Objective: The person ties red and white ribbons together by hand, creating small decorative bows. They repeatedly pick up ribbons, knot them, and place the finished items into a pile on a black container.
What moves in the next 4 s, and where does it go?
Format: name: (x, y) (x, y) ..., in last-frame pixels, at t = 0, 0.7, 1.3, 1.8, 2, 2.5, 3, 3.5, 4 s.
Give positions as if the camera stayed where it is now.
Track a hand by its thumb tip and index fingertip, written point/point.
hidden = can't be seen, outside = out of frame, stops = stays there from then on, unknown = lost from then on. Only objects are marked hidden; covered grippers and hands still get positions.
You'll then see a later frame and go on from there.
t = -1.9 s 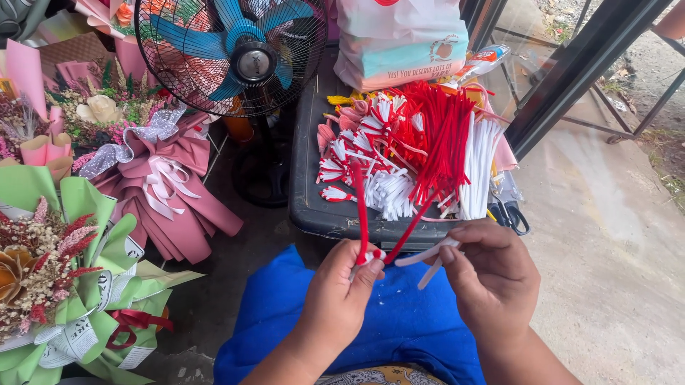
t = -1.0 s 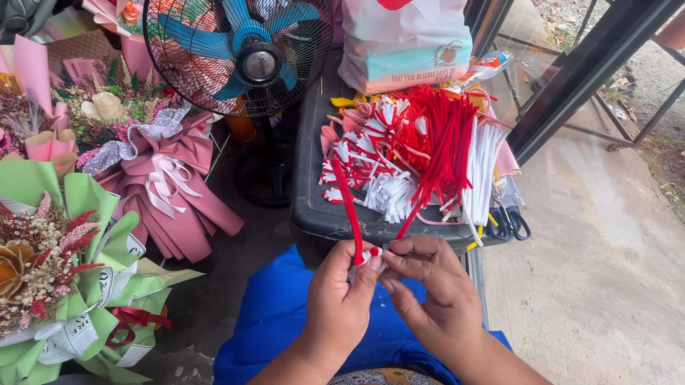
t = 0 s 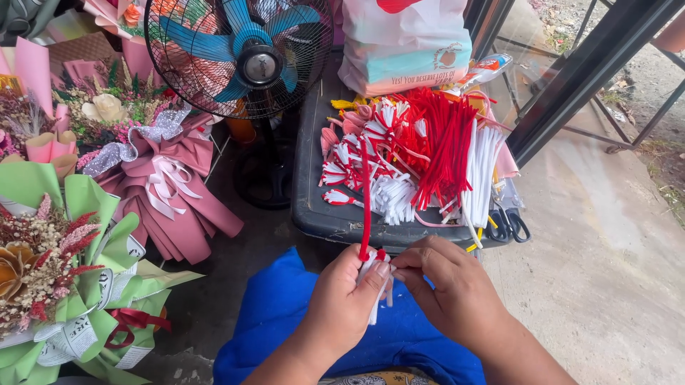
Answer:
red and white pipe cleaner petal: (375, 258) (377, 262) (379, 265) (386, 270) (383, 268) (388, 258) (390, 258) (380, 249) (403, 258)
left hand: (385, 263)/(389, 269) (385, 268)/(393, 254) (388, 270)/(392, 273) (396, 276)/(395, 273) (392, 273)/(392, 275) (399, 276)/(407, 267) (396, 275)/(408, 279) (387, 264)/(402, 269) (408, 275)/(414, 300)
right hand: (398, 269)/(397, 263) (399, 272)/(402, 270) (398, 274)/(403, 273) (410, 274)/(409, 280) (404, 277)/(408, 280) (406, 258)/(412, 267) (407, 257)/(414, 261) (418, 282)/(405, 264) (405, 262)/(377, 265)

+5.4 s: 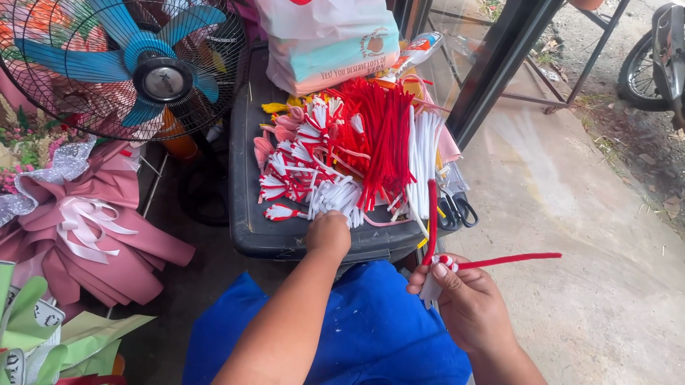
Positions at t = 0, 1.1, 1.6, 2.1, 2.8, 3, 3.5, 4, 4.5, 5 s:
red and white pipe cleaner petal: (441, 265) (435, 266) (417, 253) (370, 261) (367, 268) (373, 263) (391, 250) (392, 252) (384, 259) (378, 268)
short white pipe cleaner: hidden hidden (333, 208) (344, 244) (346, 241) (359, 247) (374, 252) (382, 270) (370, 271) (367, 296)
left hand: (341, 229)/(346, 221) (330, 207)/(329, 203) (338, 221)/(336, 218) (336, 256)/(330, 255) (345, 258)/(340, 261) (356, 266)/(341, 265) (360, 280)/(360, 274) (380, 301)/(378, 296) (366, 277)/(359, 269) (358, 280)/(356, 271)
right hand: (437, 266)/(418, 271) (431, 265)/(412, 272) (412, 253)/(400, 256) (363, 266)/(361, 268) (360, 270)/(356, 268) (364, 266)/(358, 262) (386, 253)/(377, 258) (390, 249)/(374, 260) (382, 261)/(376, 255) (375, 267)/(371, 284)

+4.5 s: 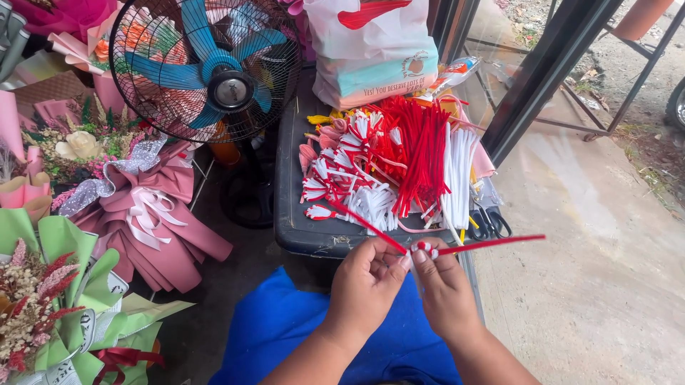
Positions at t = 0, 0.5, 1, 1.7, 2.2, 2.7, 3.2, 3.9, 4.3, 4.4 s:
red and white pipe cleaner petal: (424, 250) (418, 257) (421, 258) (420, 261) (411, 271) (415, 269) (417, 268) (416, 278) (420, 271) (420, 269)
short white pipe cleaner: (410, 260) (407, 283) (413, 257) (405, 245) (412, 251) (398, 248) (416, 276) (403, 312) (399, 285) (398, 288)
left hand: (408, 262)/(401, 255) (401, 265)/(399, 256) (404, 263)/(402, 263) (399, 271)/(400, 252) (395, 271)/(383, 265) (403, 266)/(403, 256) (401, 268)/(404, 254) (401, 279)/(396, 273) (404, 269)/(396, 253) (403, 267)/(395, 251)
right hand: (421, 254)/(415, 249) (414, 258)/(409, 275) (414, 263)/(411, 293) (415, 267)/(413, 295) (404, 274)/(407, 291) (408, 271)/(412, 294) (410, 280)/(406, 289) (410, 281)/(406, 296) (412, 276)/(405, 299) (412, 276)/(402, 301)

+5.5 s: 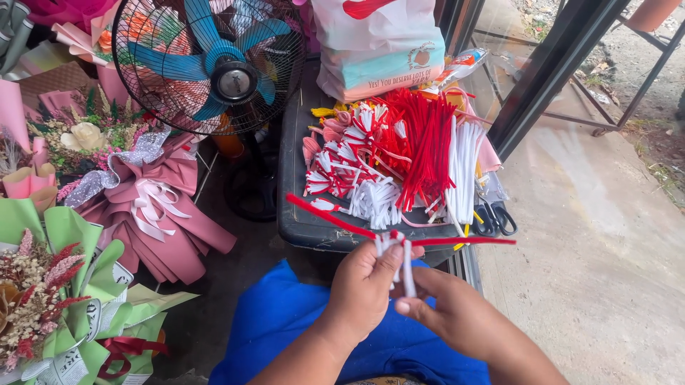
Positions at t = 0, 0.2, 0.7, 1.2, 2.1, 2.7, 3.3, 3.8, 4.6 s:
red and white pipe cleaner petal: (390, 244) (386, 239) (399, 253) (418, 260) (409, 256) (400, 258) (415, 252) (426, 250) (423, 256)
left hand: (398, 247)/(415, 255) (393, 244)/(408, 254) (407, 257)/(417, 269) (420, 271)/(431, 298) (411, 269)/(420, 296) (419, 277)/(432, 273) (421, 270)/(424, 300) (420, 280)/(424, 259) (405, 269)/(402, 263)
right hand: (401, 306)/(391, 295) (434, 296)/(435, 284) (423, 260)/(426, 245) (427, 242)/(431, 254) (430, 258)/(432, 256) (422, 254)/(421, 257) (416, 260)/(384, 255) (421, 254)/(412, 274) (418, 259)/(415, 285)

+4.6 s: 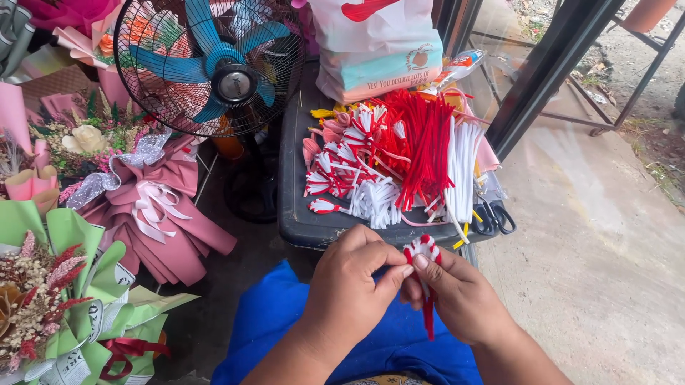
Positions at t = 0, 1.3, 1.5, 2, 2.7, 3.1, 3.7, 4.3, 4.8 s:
red and white pipe cleaner petal: (422, 255) (413, 251) (409, 255) (412, 252) (406, 259) (411, 258) (417, 253) (403, 268) (414, 253)
left hand: (405, 267)/(402, 262) (409, 242)/(413, 237) (406, 234)/(396, 253) (412, 227)/(417, 238) (398, 224)/(394, 235) (400, 238)/(396, 245) (394, 231)/(404, 232) (404, 250)/(401, 250) (399, 244)/(399, 258)
right hand: (417, 258)/(415, 284) (415, 267)/(408, 289) (411, 268)/(398, 288) (411, 267)/(392, 280) (411, 276)/(392, 294) (415, 275)/(395, 292) (420, 270)/(402, 289) (402, 282)/(391, 302) (415, 273)/(400, 293)

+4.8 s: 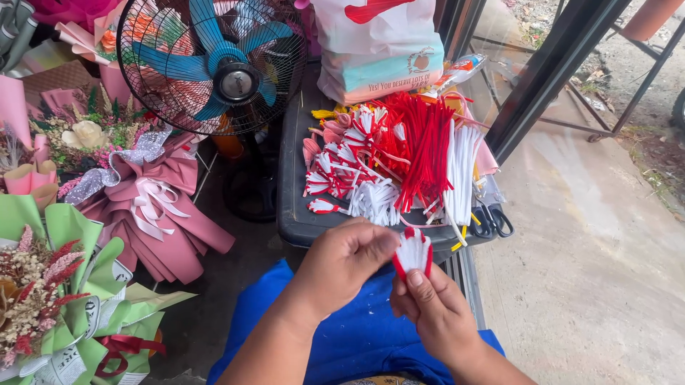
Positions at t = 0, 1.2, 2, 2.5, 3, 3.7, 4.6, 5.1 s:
red and white pipe cleaner petal: (413, 253) (388, 249) (388, 248) (388, 284) (398, 270) (399, 272) (393, 260) (407, 262)
left hand: (399, 244)/(398, 258) (414, 259)/(406, 265) (418, 250)/(412, 262) (392, 274)/(397, 268) (394, 274)/(390, 293) (392, 279)/(388, 288) (379, 265)/(384, 269) (390, 270)/(391, 278)
right hand: (413, 273)/(398, 293) (407, 285)/(418, 270) (425, 274)/(432, 268) (418, 288)/(413, 283) (420, 283)/(438, 237) (404, 288)/(404, 279) (396, 268)/(391, 264) (406, 256)/(410, 264)

